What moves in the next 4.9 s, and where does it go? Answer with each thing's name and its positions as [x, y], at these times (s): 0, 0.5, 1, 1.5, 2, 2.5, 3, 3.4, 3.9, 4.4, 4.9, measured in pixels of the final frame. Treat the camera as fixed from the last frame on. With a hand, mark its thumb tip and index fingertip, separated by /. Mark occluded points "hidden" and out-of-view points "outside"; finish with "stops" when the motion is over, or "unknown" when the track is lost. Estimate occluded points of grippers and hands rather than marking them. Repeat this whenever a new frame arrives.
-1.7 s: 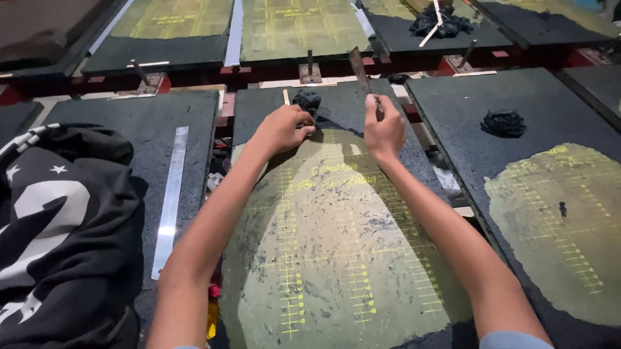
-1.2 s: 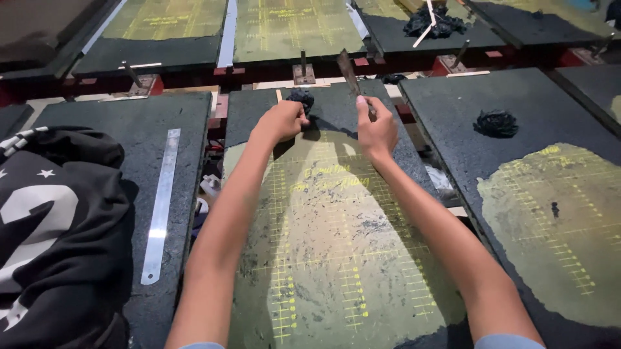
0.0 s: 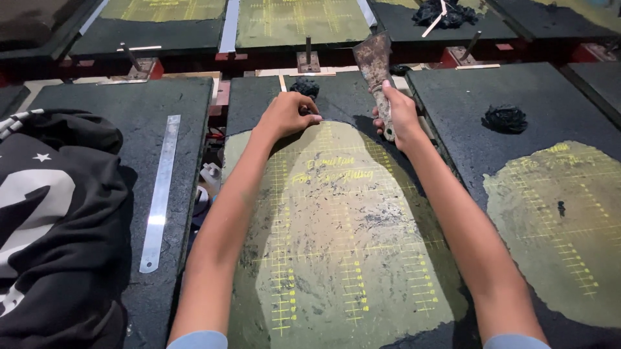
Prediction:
metal putty scraper: [379, 82] [385, 75] [343, 125] [344, 122] [355, 123] [345, 123] [338, 122] [347, 125] [357, 125] [358, 126] [349, 124]
left hand: [319, 119]/[319, 113] [315, 115]/[311, 116] [316, 115]/[312, 115] [313, 112]/[312, 116] [312, 113]/[310, 115] [317, 112]/[312, 114] [319, 113]/[302, 112] [318, 112]/[298, 106] [318, 112]/[303, 113] [318, 109]/[300, 107] [315, 111]/[300, 105]
right hand: [385, 81]/[376, 89] [390, 74]/[393, 88] [344, 133]/[346, 129] [352, 125]/[352, 122] [361, 128]/[361, 124] [350, 128]/[347, 124] [340, 126]/[341, 122] [350, 131]/[350, 123] [360, 130]/[360, 125] [363, 130]/[362, 125] [353, 132]/[353, 125]

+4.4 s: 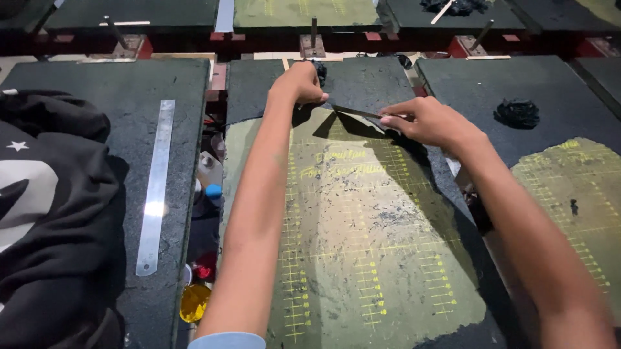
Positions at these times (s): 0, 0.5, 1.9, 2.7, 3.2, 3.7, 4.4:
metal putty scraper: [375, 116] [364, 114] [355, 116] [344, 125] [342, 122] [349, 117] [357, 115]
left hand: [326, 97]/[307, 94] [322, 98]/[308, 92] [325, 96]/[306, 91] [326, 99]/[326, 95] [321, 92]/[317, 97] stops
right hand: [381, 121]/[378, 115] [369, 123]/[367, 115] [363, 123]/[359, 113] [351, 131]/[353, 121] [349, 132]/[352, 121] [354, 124]/[356, 117] [363, 118]/[365, 117]

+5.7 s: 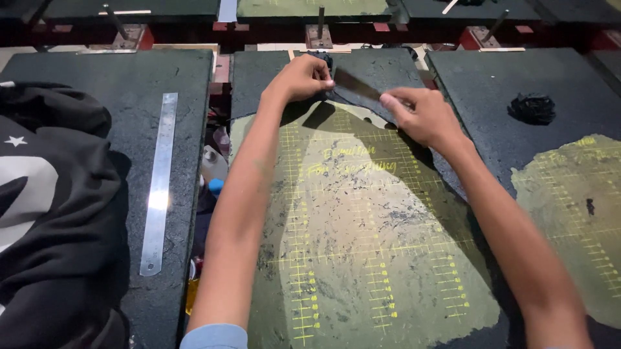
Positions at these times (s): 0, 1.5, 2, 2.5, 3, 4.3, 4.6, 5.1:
metal putty scraper: [376, 95] [381, 93] [350, 120] [357, 106] [356, 106] [359, 102] [394, 85] [374, 94]
thin black rubbery strip: [338, 97] [337, 98] [326, 98] [327, 97] [327, 97] [316, 95] [316, 95] [335, 99]
left hand: [334, 83]/[325, 88] [316, 104]/[310, 98] [310, 96]/[306, 97] [313, 96]/[303, 96] [313, 94]/[304, 96] [313, 87]/[310, 91] [317, 59]/[312, 85] [320, 99]/[307, 98]
right hand: [384, 103]/[382, 100] [383, 100]/[390, 86] [358, 130]/[358, 116] [363, 115]/[364, 110] [360, 115]/[360, 109] [370, 106]/[367, 99] [392, 90]/[403, 78] [380, 103]/[391, 85]

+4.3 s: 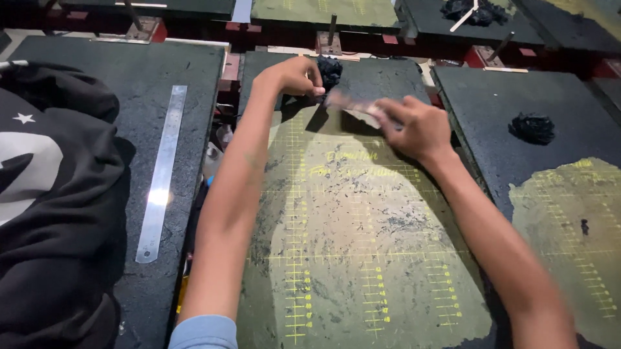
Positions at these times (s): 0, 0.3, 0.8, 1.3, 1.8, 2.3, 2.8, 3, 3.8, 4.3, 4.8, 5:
metal putty scraper: [367, 109] [401, 95] [381, 102] [378, 104] [391, 92] [395, 87] [399, 87] [399, 88] [393, 91] stops
thin black rubbery strip: [324, 99] [324, 99] [343, 104] [337, 103] [338, 105] [339, 101] [339, 105] [336, 97] [303, 102] [297, 97] [296, 104] [301, 108]
left hand: [322, 91]/[318, 94] [328, 63]/[320, 89] [328, 103]/[315, 101] [335, 98]/[323, 99] [346, 103]/[323, 107] [357, 81]/[329, 105] [341, 107]/[319, 116] [320, 100]/[326, 98] [285, 107]/[279, 103] [276, 88]/[273, 92] [273, 77]/[273, 98] [280, 86]/[276, 105]
right hand: [377, 113]/[374, 106] [399, 99]/[411, 89] [386, 112]/[398, 95] [382, 114]/[388, 99] [396, 102]/[404, 95] [401, 97]/[408, 94] [406, 96]/[411, 94] [405, 98]/[410, 94] [399, 102]/[404, 96] stops

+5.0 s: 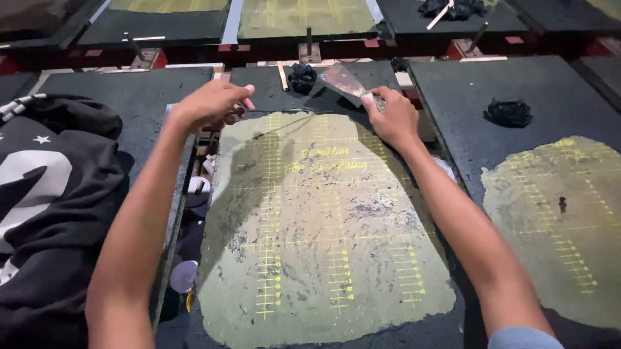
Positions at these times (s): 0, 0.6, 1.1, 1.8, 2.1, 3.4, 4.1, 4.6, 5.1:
metal putty scraper: [359, 93] [368, 84] [371, 82] [372, 82] [385, 75] [397, 68] stops
thin black rubbery strip: [272, 112] [315, 104] [316, 146] [312, 152] [325, 135] [328, 141] [337, 142] [340, 146] [283, 168]
left hand: [250, 95]/[249, 111] [312, 105]/[299, 105] [327, 105]/[299, 103] [341, 110]/[334, 115] [360, 102]/[348, 107] [359, 67]/[359, 106] [369, 130]/[357, 127] [387, 119]/[362, 131] [383, 147]/[380, 136]
right hand: [364, 100]/[370, 94] [376, 91]/[378, 90] [379, 89]/[380, 90] [377, 88]/[378, 89] [392, 82]/[386, 94] [404, 79]/[392, 93] stops

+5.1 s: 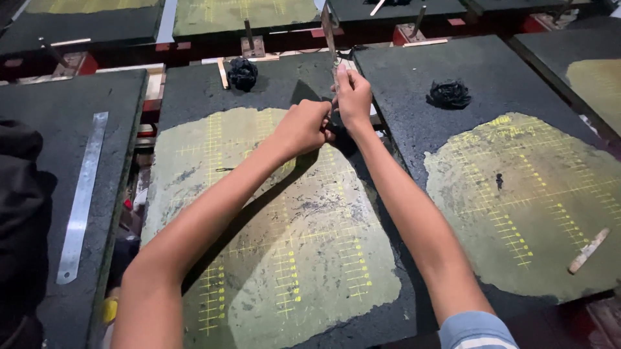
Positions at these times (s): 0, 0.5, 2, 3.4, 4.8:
thin black rubbery strip: [229, 169] [265, 161] [243, 150] [332, 124] [237, 59]
left hand: [330, 137]/[325, 126] [332, 100]/[318, 100] [335, 154]/[335, 138] [353, 128]/[338, 134] [252, 64]/[253, 66]

